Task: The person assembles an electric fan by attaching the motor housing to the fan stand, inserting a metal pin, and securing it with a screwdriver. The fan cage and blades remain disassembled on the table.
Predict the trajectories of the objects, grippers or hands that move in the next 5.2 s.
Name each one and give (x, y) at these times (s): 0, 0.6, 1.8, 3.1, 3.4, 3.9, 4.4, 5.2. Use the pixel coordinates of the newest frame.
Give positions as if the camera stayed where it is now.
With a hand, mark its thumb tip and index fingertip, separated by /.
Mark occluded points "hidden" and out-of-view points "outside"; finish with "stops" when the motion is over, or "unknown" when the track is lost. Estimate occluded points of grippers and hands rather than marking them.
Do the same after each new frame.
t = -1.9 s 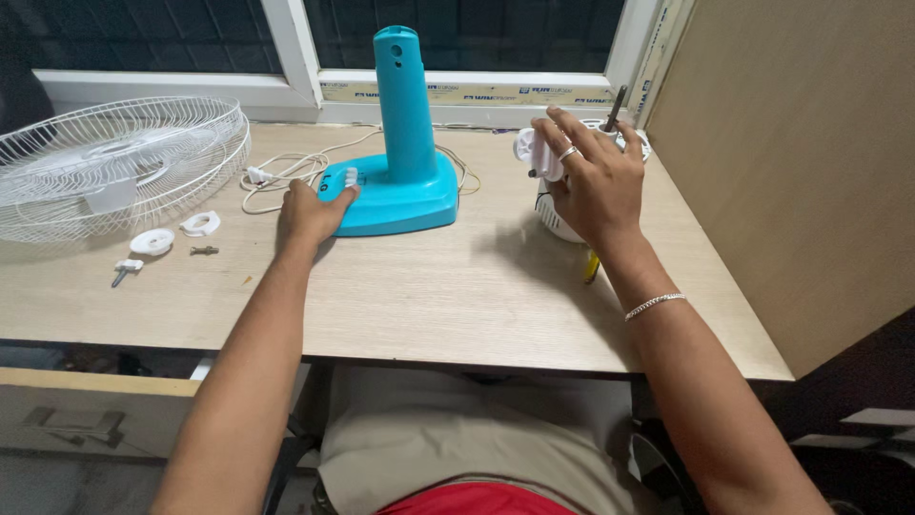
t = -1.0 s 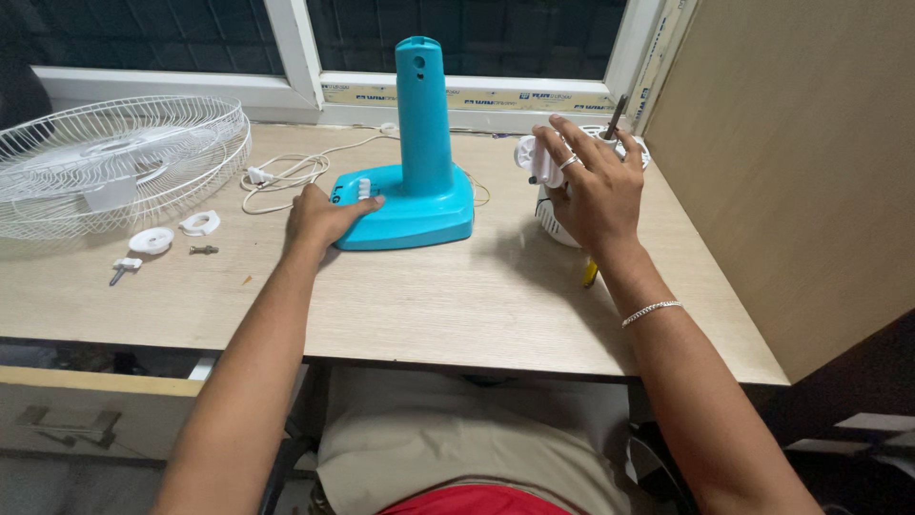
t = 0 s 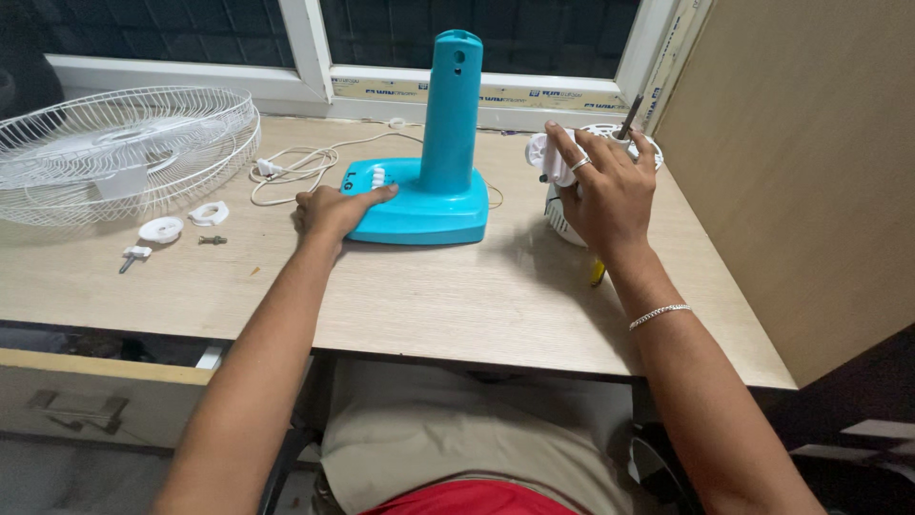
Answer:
turquoise fan stand: (436, 177) (419, 164) (340, 177) (351, 198) (351, 198) (351, 198) (354, 192) (357, 193)
white fan motor housing: (592, 185) (593, 186) (589, 189) (587, 193) (582, 183) (582, 178) (578, 172) (588, 168)
left hand: (397, 195)/(340, 203) (372, 176)/(350, 166) (334, 212)/(264, 174) (481, 268)/(470, 252) (485, 288)/(474, 278) (456, 267)/(446, 278) (450, 219)/(451, 231) (463, 199)/(467, 203)
right hand: (560, 175)/(548, 126) (560, 176)/(548, 127) (557, 179)/(545, 131) (555, 190)/(543, 138) (549, 179)/(540, 134) (554, 183)/(540, 143) (547, 191)/(530, 134) (553, 208)/(537, 144)

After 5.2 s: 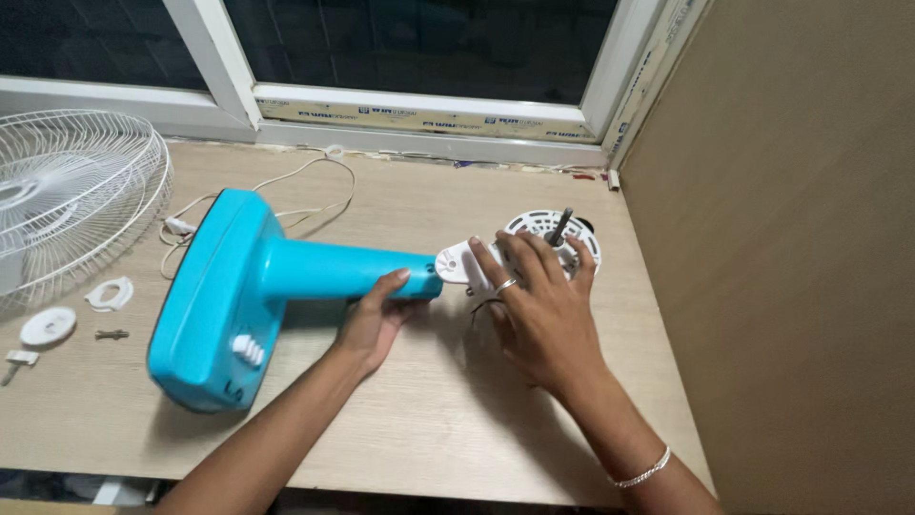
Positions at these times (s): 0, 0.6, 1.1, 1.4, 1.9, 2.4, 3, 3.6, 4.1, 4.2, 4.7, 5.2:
turquoise fan stand: (269, 278) (297, 247) (290, 251) (291, 249) (288, 265) (288, 261) (295, 263) (295, 263) (291, 258) (289, 257) (299, 256) (304, 256)
white fan motor housing: (540, 263) (515, 274) (513, 276) (530, 280) (521, 286) (526, 311) (521, 311) (514, 308) (522, 303) stops
left hand: (402, 272)/(411, 267) (426, 269)/(439, 267) (419, 275)/(440, 275) (416, 275)/(435, 272) (409, 264)/(426, 261) (411, 268)/(424, 268) (416, 269)/(425, 273) (416, 270)/(424, 270) (411, 270)/(423, 271) (410, 271)/(423, 273) (417, 279)/(430, 282) (425, 289)/(434, 289)
right hand: (496, 312)/(475, 246) (554, 282)/(617, 238) (526, 328)/(570, 230) (536, 328)/(567, 242) (516, 303)/(551, 244) (522, 295)/(547, 291) (507, 291)/(550, 304) (447, 332)/(458, 272) (457, 337)/(478, 282) (463, 334)/(482, 279) stops

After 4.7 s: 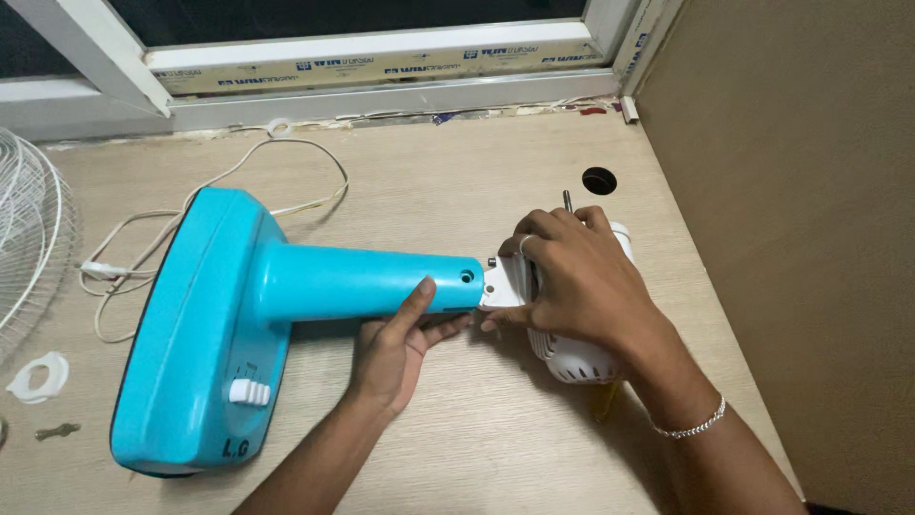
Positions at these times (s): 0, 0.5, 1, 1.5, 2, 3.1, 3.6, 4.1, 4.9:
left hand: (426, 285)/(439, 278) (439, 295)/(445, 285) (444, 297)/(452, 285) (450, 304)/(453, 290) (445, 299)/(447, 284) (424, 274)/(433, 261) (422, 266)/(426, 248) (430, 269)/(435, 248) (430, 266)/(432, 249)
right hand: (492, 342)/(508, 259) (498, 339)/(511, 263) (512, 334)/(502, 269) (513, 339)/(497, 268) (516, 336)/(493, 271) (517, 233)/(510, 226) (497, 230)/(485, 225) (497, 228)/(481, 227) (499, 262)/(497, 226)

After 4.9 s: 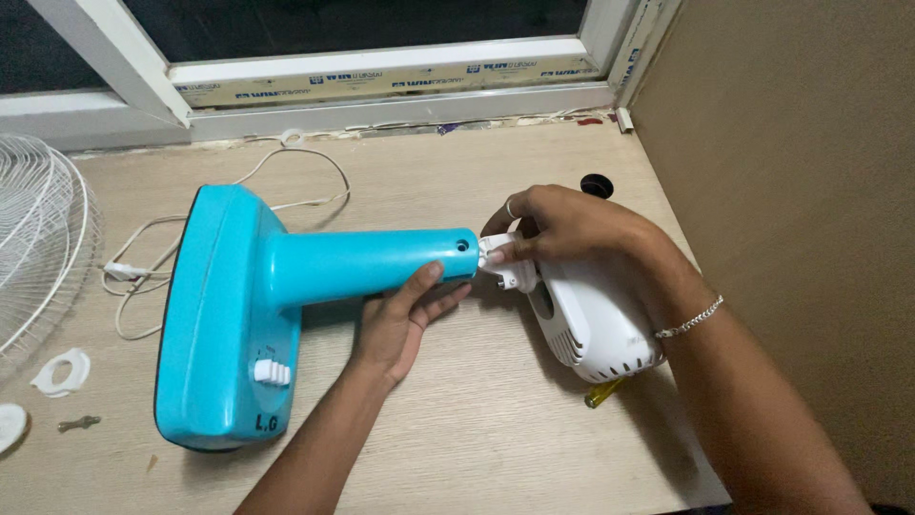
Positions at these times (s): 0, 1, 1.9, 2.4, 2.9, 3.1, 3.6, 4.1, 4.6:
turquoise fan stand: (277, 282) (271, 286) (231, 253) (293, 229) (305, 225) (304, 235) (291, 249) (305, 276) (315, 284)
left hand: (435, 268)/(435, 253) (437, 289)/(438, 277) (377, 274)/(390, 273) (389, 274)/(398, 268) (420, 248)/(414, 250) (427, 258)/(415, 252) (422, 270)/(415, 260) (451, 289)/(443, 275) (471, 299)/(457, 288)
right hand: (500, 264)/(497, 231) (526, 308)/(518, 284) (525, 340)/(502, 283) (535, 342)/(488, 267) (519, 328)/(486, 278) (521, 313)/(507, 297) (530, 329)/(518, 260) (521, 328)/(513, 267) (522, 328)/(507, 244)

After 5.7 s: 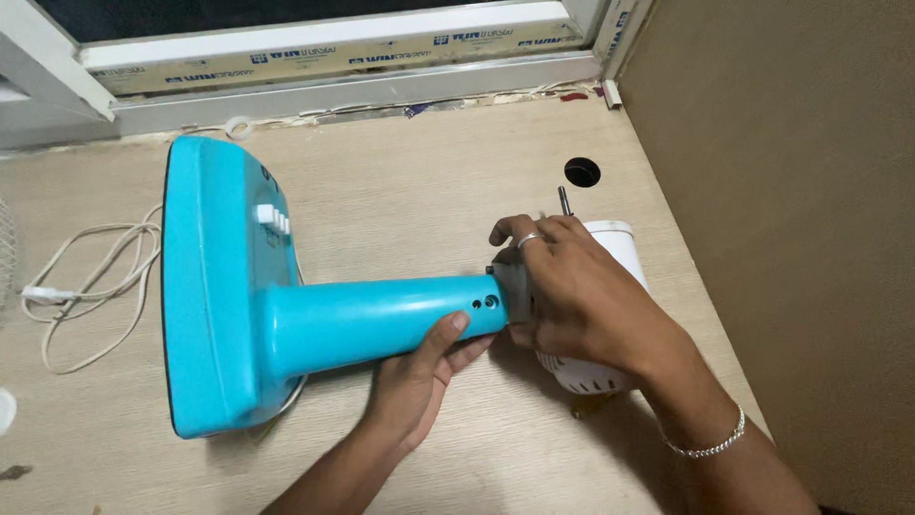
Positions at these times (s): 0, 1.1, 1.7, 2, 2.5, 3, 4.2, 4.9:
bolt with white wing knob: hidden hidden hidden outside outside outside (499, 282) (460, 307)
left hand: (457, 315)/(465, 295) (460, 315)/(464, 295) (440, 348)/(475, 351) (366, 419)/(370, 397) (44, 481)/(13, 472) outside (483, 363)/(492, 370) (427, 329)/(455, 312)
right hand: (520, 343)/(498, 237) (518, 336)/(484, 258) (514, 369)/(486, 290) (391, 452)/(365, 428) outside outside (516, 285)/(500, 263) (506, 327)/(451, 298)

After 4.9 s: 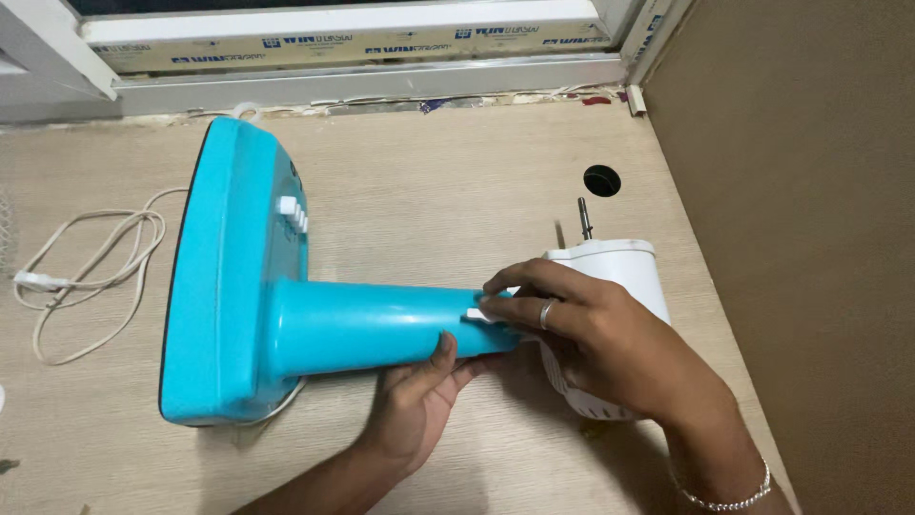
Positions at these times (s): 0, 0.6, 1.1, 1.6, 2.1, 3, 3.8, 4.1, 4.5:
right hand: (530, 336)/(476, 305) (521, 339)/(473, 288) (525, 315)/(493, 262) (512, 328)/(496, 262) (513, 329)/(487, 263) (514, 330)/(485, 324) (503, 327)/(472, 283) (536, 319)/(481, 304) (487, 331)/(466, 275)

